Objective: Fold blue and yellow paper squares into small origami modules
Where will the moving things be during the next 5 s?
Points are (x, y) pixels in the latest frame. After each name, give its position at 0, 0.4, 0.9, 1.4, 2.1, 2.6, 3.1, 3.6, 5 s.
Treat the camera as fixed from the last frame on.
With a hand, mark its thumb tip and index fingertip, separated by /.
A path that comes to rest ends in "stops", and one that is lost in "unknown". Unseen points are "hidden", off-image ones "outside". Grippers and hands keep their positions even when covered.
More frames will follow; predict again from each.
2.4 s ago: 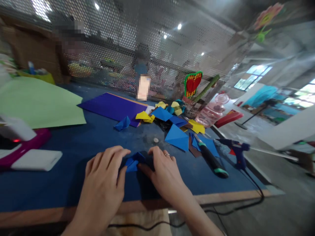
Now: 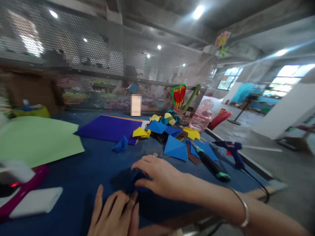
blue origami module: (137, 179) (134, 155) (128, 145) (109, 135) (118, 140) (126, 142) (127, 144) (128, 143) (133, 148)
blue origami module: (121, 144) (121, 144) (121, 144) (121, 144) (132, 141) (138, 145) (140, 145) (140, 146) (140, 184)
right hand: (137, 184)/(134, 172) (142, 153)/(143, 154) (148, 146)/(146, 153) (130, 136)/(131, 138) (138, 144)/(137, 142) (141, 147)/(138, 142) (140, 147)/(139, 144) (139, 148)/(139, 147) (138, 148)/(140, 148)

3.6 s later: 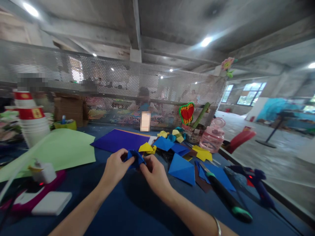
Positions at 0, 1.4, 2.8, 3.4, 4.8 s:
blue origami module: (132, 157) (136, 163) (128, 159) (127, 158) (137, 164)
blue origami module: (139, 161) (132, 196) (132, 196) (123, 203) (140, 166)
left hand: (134, 157)/(131, 159) (140, 156)/(141, 160) (129, 157)/(132, 156) (129, 156)/(132, 156) (138, 171)/(147, 160)
right hand: (141, 164)/(142, 162) (141, 164)/(143, 164) (135, 172)/(139, 174) (136, 206)/(116, 195) (146, 165)/(146, 168)

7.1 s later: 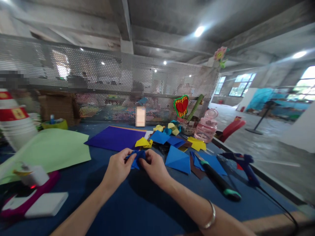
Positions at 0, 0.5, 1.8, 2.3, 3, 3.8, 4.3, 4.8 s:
blue origami module: (135, 158) (134, 159) (134, 162) (133, 163) (133, 163) (132, 164) (133, 165) (132, 158)
blue origami module: (140, 157) (139, 156) (138, 164) (137, 165) (135, 168) (135, 168) (136, 169) (136, 163)
right hand: (141, 160)/(143, 160) (142, 159)/(143, 160) (143, 156)/(141, 153) (142, 158)/(138, 159) (140, 161)/(139, 163) (141, 160)/(139, 162) (144, 162)/(143, 164) (139, 158)/(137, 156)

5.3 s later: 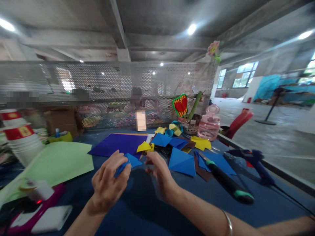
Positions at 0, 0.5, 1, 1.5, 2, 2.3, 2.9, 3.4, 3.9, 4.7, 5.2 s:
blue origami module: (129, 162) (134, 160) (141, 149) (138, 156) (133, 163) (131, 168) (131, 164) (133, 165) (133, 167) (132, 170) (132, 173)
blue origami module: (134, 162) (138, 159) (145, 151) (140, 158) (135, 167) (133, 172) (135, 165) (137, 167) (137, 169) (136, 172) (135, 176)
left hand: (124, 165)/(132, 166) (129, 165)/(137, 165) (131, 159)/(126, 147) (130, 152)/(130, 152) (133, 161)/(134, 145) (134, 166)/(135, 161) (130, 166)/(135, 163) (136, 166)/(138, 165) (138, 161)/(138, 160) (138, 163)/(138, 166) (137, 165)/(139, 167)
right hand: (148, 154)/(146, 159) (139, 165)/(144, 169) (144, 158)/(146, 162) (141, 160)/(146, 166) (138, 167)/(142, 173) (136, 176)/(141, 178) (140, 162)/(136, 157) (142, 162)/(141, 163) (140, 160)/(141, 159) (140, 165)/(138, 170) (138, 165)/(141, 168)

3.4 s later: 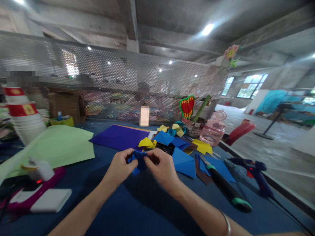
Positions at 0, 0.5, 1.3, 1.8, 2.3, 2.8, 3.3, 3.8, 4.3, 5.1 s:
blue origami module: (136, 159) (137, 161) (136, 164) (135, 166) (135, 166) (134, 162) (134, 161) (138, 157) (137, 162) (136, 165)
blue origami module: (140, 161) (140, 163) (139, 166) (138, 170) (139, 169) (138, 163) (138, 162) (143, 158) (141, 163) (140, 167)
left hand: (139, 160)/(141, 160) (143, 155)/(142, 154) (143, 157)/(141, 160) (141, 159)/(142, 161) (139, 159)/(140, 163) (141, 159)/(141, 154) (139, 157)/(140, 155) (140, 151)/(142, 148) (141, 154)/(145, 154) (142, 158)/(141, 165)
right hand: (146, 157)/(144, 158) (145, 155)/(145, 154) (145, 160)/(141, 165) (143, 160)/(144, 162) (146, 163)/(147, 167) (145, 159)/(147, 164) (142, 164)/(146, 169) (145, 160)/(149, 167) (146, 156)/(145, 153) (146, 161)/(143, 163)

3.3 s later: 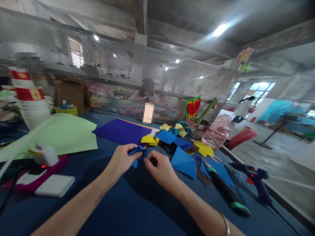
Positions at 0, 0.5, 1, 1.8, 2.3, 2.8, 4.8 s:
blue origami module: (137, 156) (142, 152) (141, 157) (140, 161) (140, 163) (140, 161) (135, 152)
blue origami module: (141, 158) (146, 154) (145, 159) (143, 163) (142, 167) (142, 165) (138, 154)
left hand: (142, 153)/(144, 151) (144, 147)/(145, 144) (145, 150)/(148, 150) (146, 154)/(144, 161) (143, 157)/(140, 165) (144, 158)/(144, 163) (137, 149)/(137, 152)
right hand: (145, 160)/(148, 165) (148, 157)/(152, 164) (151, 152)/(149, 149) (149, 157)/(146, 159) (145, 159)/(145, 160) (149, 158)/(148, 160) (182, 133)/(184, 131)

